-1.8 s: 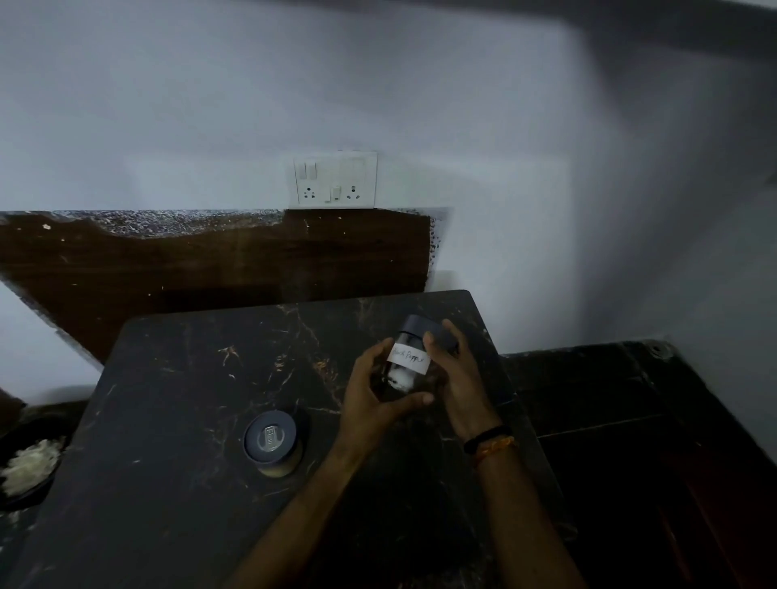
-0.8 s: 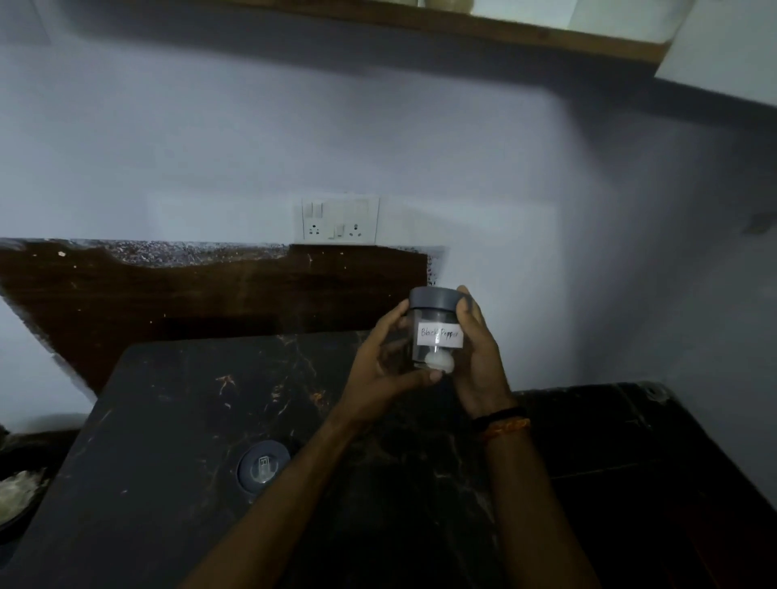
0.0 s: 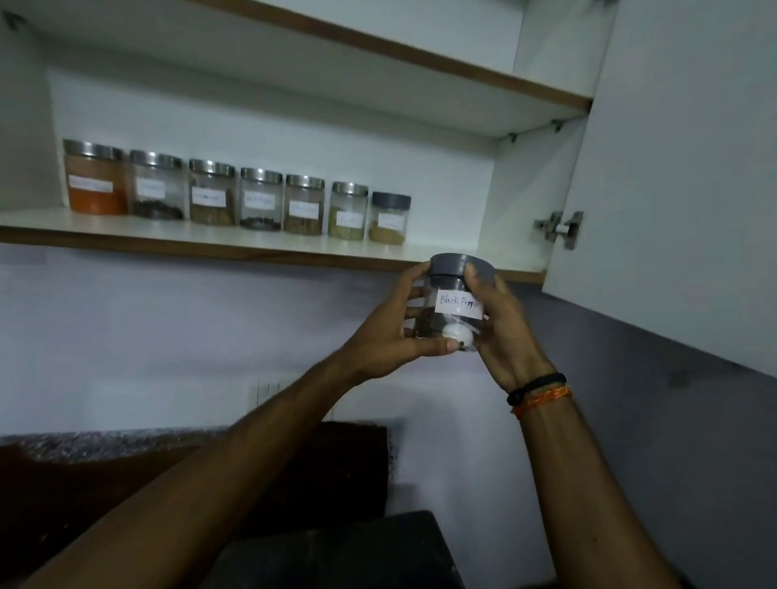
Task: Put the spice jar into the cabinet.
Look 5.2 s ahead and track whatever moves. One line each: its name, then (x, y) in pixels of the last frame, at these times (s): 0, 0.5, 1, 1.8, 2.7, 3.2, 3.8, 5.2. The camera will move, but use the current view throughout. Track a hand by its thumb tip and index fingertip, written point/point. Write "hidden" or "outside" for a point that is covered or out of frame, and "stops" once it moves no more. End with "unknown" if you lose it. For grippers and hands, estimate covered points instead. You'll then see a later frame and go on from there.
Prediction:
grey-lidded black pepper jar: (456, 302) (480, 227) (451, 221) (431, 225) stops
left hand: (455, 343)/(430, 264) (413, 264)/(408, 240) (414, 270)/(410, 248) (416, 268)/(411, 249) (414, 268)/(409, 249) (389, 311)/(397, 272) outside/(258, 558) outside
right hand: (464, 272)/(455, 268) (479, 198)/(491, 193) (443, 198)/(468, 188) (430, 213)/(450, 198) (429, 221)/(439, 216) (408, 305)/(399, 298) (273, 587)/(258, 588) outside

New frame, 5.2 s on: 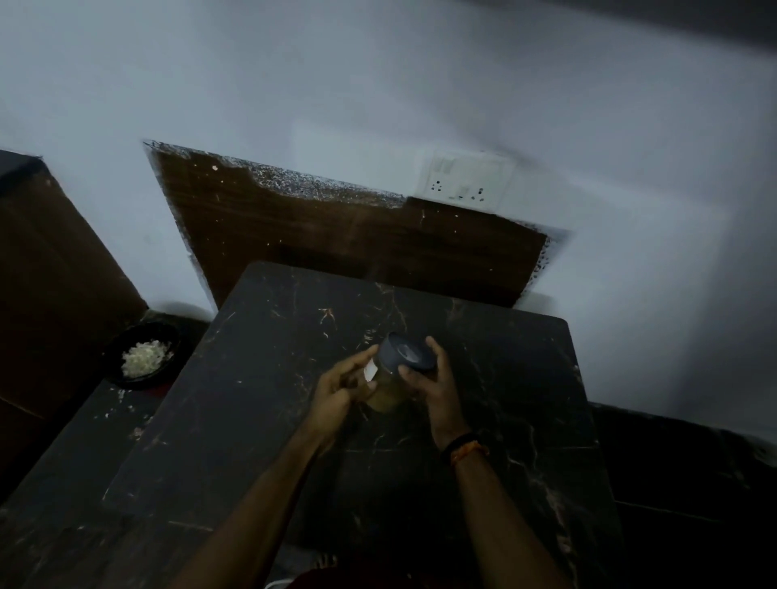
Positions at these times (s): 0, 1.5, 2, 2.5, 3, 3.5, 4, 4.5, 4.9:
grey-lidded coriander powder jar: (395, 373) outside outside outside outside outside outside outside outside
left hand: (372, 385)/(375, 350) (770, 145)/outside outside outside outside outside outside outside outside
right hand: (396, 368)/(427, 337) outside outside outside outside outside outside outside outside

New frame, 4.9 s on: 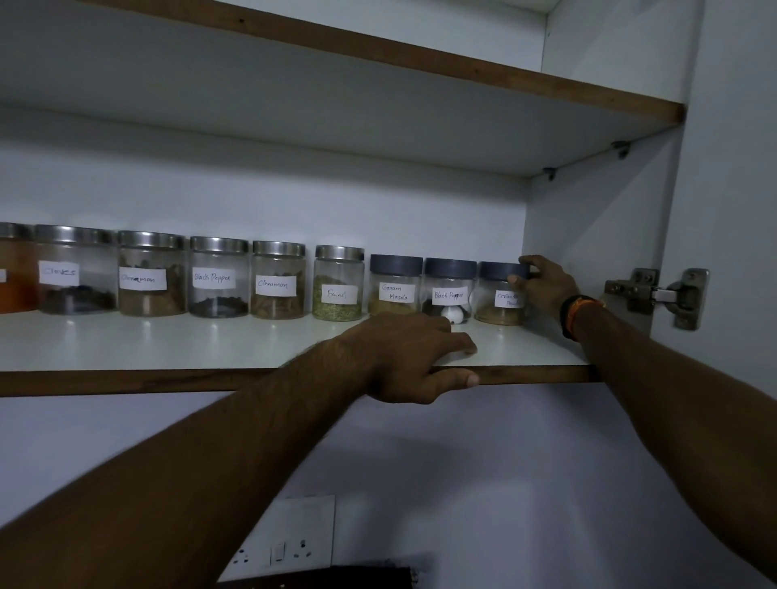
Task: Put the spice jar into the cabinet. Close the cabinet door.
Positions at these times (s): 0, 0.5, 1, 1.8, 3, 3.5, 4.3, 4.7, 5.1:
left hand: (476, 369)/(479, 338) (470, 370)/(469, 342) (441, 431)/(444, 347) unknown
right hand: (510, 281)/(521, 265) (511, 274)/(522, 271) (509, 353)/(511, 330) unknown

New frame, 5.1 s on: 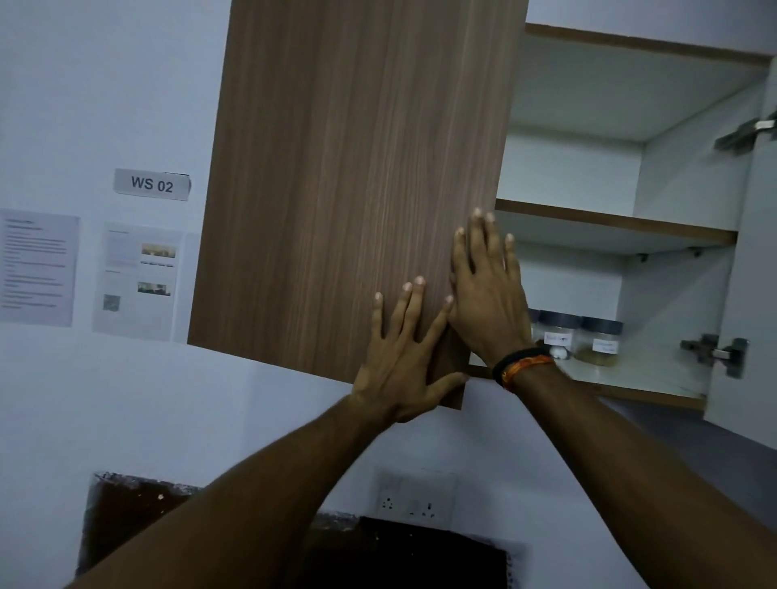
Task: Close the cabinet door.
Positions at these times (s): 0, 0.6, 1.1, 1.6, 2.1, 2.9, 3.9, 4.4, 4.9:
wood-grain cabinet door with white inside: (354, 182) (349, 190) (338, 210) (340, 220) stops
wood-grain cabinet door with white inside: (750, 291) (750, 291) (750, 291) (750, 291) (750, 291) outside (715, 252) (650, 245) (634, 259)
left hand: (465, 371)/(442, 297) (429, 369)/(435, 305) (445, 371)/(447, 304) (640, 418)/(648, 372) outside outside (578, 394)/(580, 335) (484, 394)/(497, 330) (469, 387)/(481, 332)
right hand: (451, 291)/(465, 229) (448, 298)/(460, 252) (456, 306)/(456, 267) (680, 351)/(666, 345) outside outside (565, 310)/(625, 257) (499, 380)/(512, 327) (491, 383)/(503, 332)

